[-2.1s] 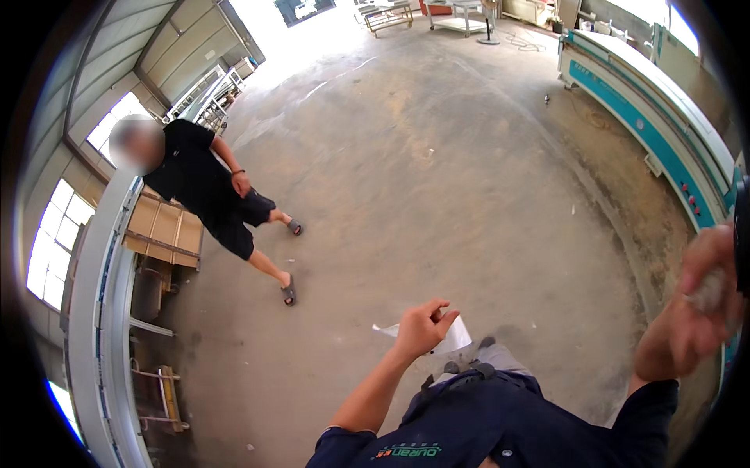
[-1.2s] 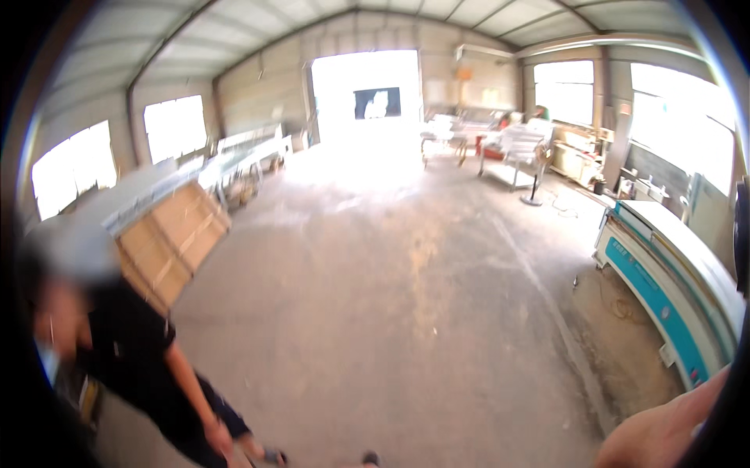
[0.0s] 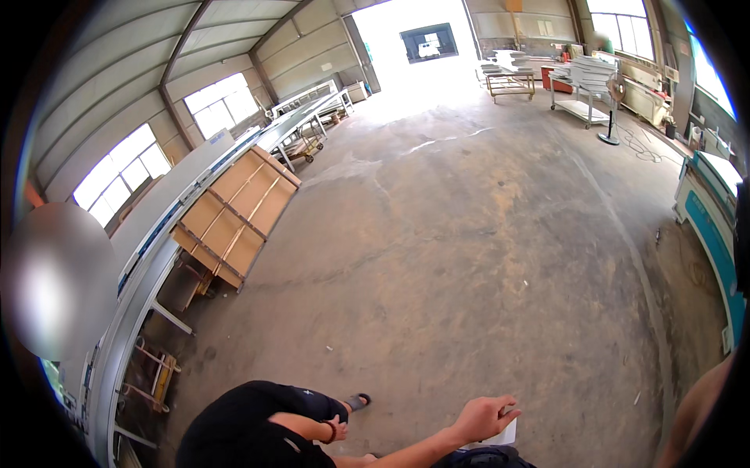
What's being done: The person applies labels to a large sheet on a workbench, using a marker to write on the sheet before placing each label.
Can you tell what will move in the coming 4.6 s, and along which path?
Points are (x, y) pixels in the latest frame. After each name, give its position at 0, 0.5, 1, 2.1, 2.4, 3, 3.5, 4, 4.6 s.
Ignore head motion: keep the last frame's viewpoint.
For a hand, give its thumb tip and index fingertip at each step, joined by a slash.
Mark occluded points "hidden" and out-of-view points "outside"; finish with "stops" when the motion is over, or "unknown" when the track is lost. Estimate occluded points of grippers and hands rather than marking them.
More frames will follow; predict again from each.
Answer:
long white label strip: (502, 433) (505, 408) (577, 354) (635, 196) (651, 172) (657, 140) (662, 125) (671, 124) (685, 134)
left hand: (518, 415)/(514, 406) (506, 378)/(506, 382) (563, 314)/(568, 329) (637, 195)/(634, 200) (642, 179)/(645, 184) (658, 142)/(657, 144) (661, 131)/(663, 131) (669, 127)/(671, 127) (682, 134)/(683, 136)
right hand: (599, 346)/(607, 336) (645, 365)/(651, 359) (630, 373)/(632, 365) (674, 201)/(670, 203) (652, 168)/(653, 163) (668, 146)/(668, 139) (666, 126)/(667, 119) (673, 125)/(673, 120) (687, 133)/(688, 134)

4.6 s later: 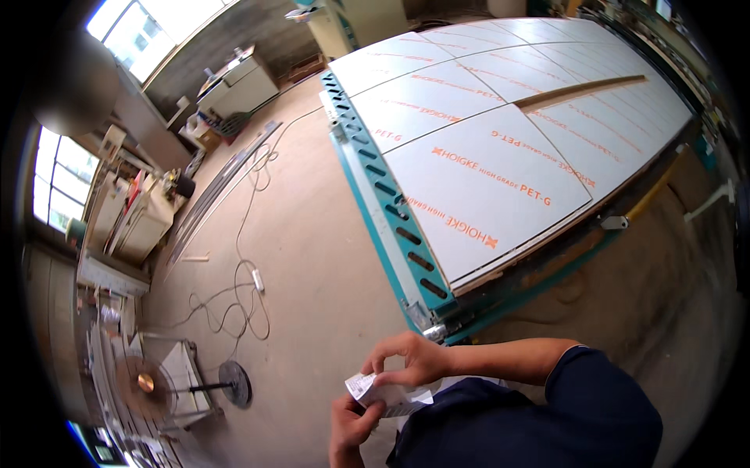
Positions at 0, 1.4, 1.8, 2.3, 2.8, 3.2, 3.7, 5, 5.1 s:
long white label strip: (384, 394) (370, 341) (348, 341) (285, 300) (259, 233) (253, 161) (236, 115) (176, 142) (174, 144)
crumpled white paper wad: hidden hidden hidden hidden hidden hidden (290, 91) (177, 81) (173, 82)
small printed label: (364, 384) (469, 208) (470, 209) (482, 209) hidden hidden hidden hidden hidden
left hand: (380, 402)/(380, 390) (361, 349)/(363, 343) (337, 345)/(341, 336) (284, 300)/(292, 295) (249, 225)/(255, 219) (248, 161)/(250, 155) (231, 118)/(234, 116) (169, 147)/(169, 148) (166, 149)/(166, 150)
right hand: (381, 382)/(382, 375) (475, 227)/(476, 217) (462, 254)/(477, 219) (470, 247)/(481, 224) (271, 224)/(272, 228) (255, 166)/(253, 175) (289, 91)/(291, 87) (177, 82)/(177, 76) (173, 84)/(173, 78)

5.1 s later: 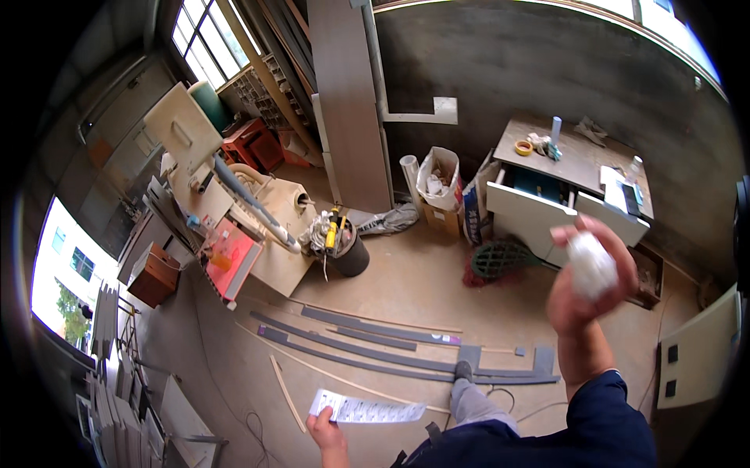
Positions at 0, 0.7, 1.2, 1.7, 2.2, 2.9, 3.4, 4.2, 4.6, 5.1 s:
long white label strip: (362, 409) (432, 251) (628, 338) (670, 439) hidden hidden hidden hidden hidden hidden
left hand: (329, 408)/(328, 396) (430, 268)/(433, 263) (627, 337)/(640, 328) (669, 439)/(669, 442) unknown
right hand: (580, 279)/(605, 217) (506, 346)/(510, 332) (622, 402)/(632, 393) unknown

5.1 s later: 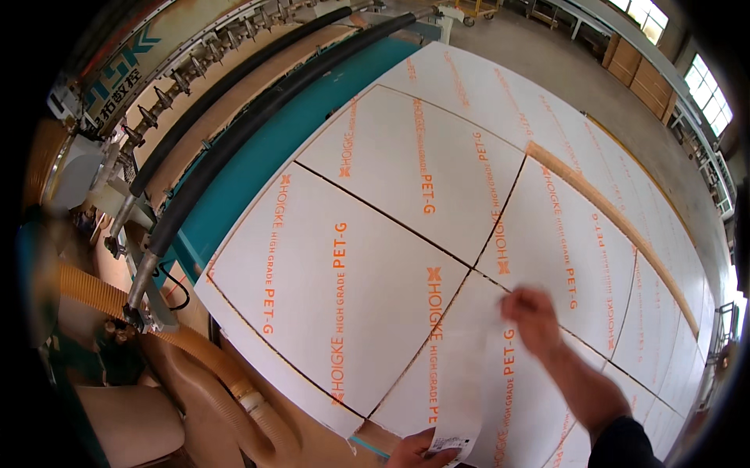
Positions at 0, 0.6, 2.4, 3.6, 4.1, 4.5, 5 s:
long white label strip: (455, 431) (406, 421) (459, 449) (492, 463) outside outside (609, 458)
small printed label: (506, 311) hidden (459, 200) stops
small printed label: hidden hidden (559, 270) (594, 295) stops
left hand: (452, 453)/(459, 437) (410, 407)/(410, 397) (474, 427)/(473, 416) (507, 455)/(512, 444) outside outside/(595, 462) (608, 446)/(605, 435)
right hand: (501, 308)/(501, 309) (439, 219)/(452, 187) (567, 273)/(568, 272) (514, 467)/(519, 455) outside (618, 456)/(618, 453) (624, 434)/(623, 430)

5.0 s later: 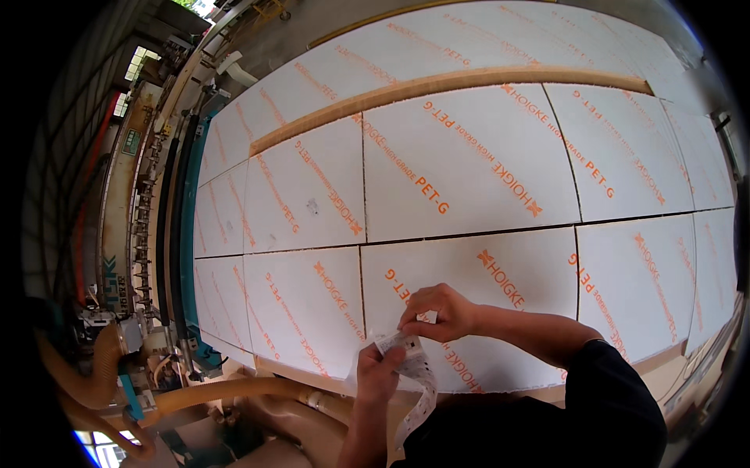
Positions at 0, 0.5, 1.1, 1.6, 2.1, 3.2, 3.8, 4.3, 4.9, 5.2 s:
long white label strip: (408, 367) (407, 339) (378, 359) (371, 397) (448, 435) (591, 373) (608, 350) (616, 341) (656, 329) (659, 317)
small printed label: (398, 338) (417, 198) (464, 168) (458, 177) stops
small printed label: hidden hidden hidden hidden hidden (584, 177) (610, 175) (628, 173) stops
left hand: (399, 348)/(402, 333) (402, 338)/(405, 322) (373, 364)/(371, 347) (379, 398)/(383, 384) (456, 431)/(460, 422) (590, 351)/(582, 342) (610, 330)/(604, 320) (622, 332)/(617, 322) (647, 318)/(642, 312) (652, 319)/(647, 311)
right hand: (409, 332)/(406, 326) (403, 200)/(401, 201) (454, 200)/(457, 180) (444, 333)/(438, 314) (480, 443)/(479, 441) (587, 172)/(586, 168) (615, 196)/(616, 173) (638, 318)/(632, 307) (671, 313)/(674, 303) (671, 296)/(667, 290)

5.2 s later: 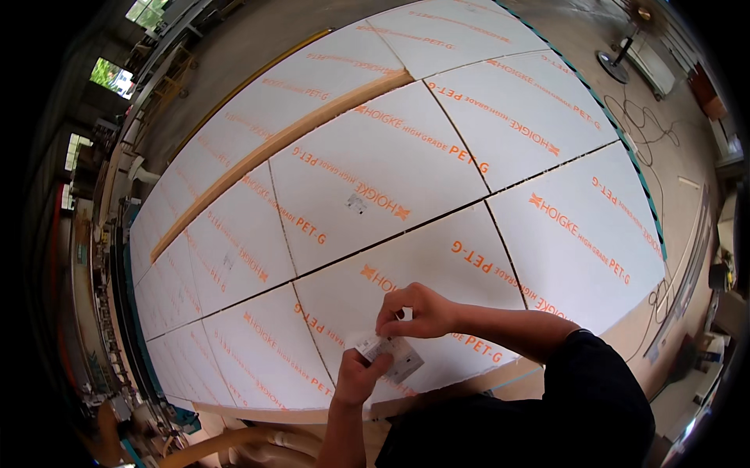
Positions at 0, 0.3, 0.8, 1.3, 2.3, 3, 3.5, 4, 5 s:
long white label strip: (389, 356) (396, 342) (402, 329) (375, 359) (324, 418) (245, 462) outside (215, 459) (209, 436)
small printed label: hidden (385, 326) (405, 288) (550, 112) hidden hidden hidden hidden hidden
small printed label: hidden hidden hidden hidden hidden hidden hidden (210, 454) (177, 361)
left hand: (387, 356)/(389, 346) (392, 343)/(394, 328) (403, 333)/(405, 319) (377, 360)/(377, 344) (327, 419)/(325, 402) (270, 467)/(269, 463) outside/(250, 467) (220, 455)/(221, 452) (213, 445)/(215, 442)
right hand: (388, 335)/(380, 330) (399, 324)/(389, 319) (406, 268)/(405, 267) (536, 108)/(539, 108) (384, 340)/(375, 326) outside outside (206, 448)/(207, 447) (183, 371)/(180, 363)

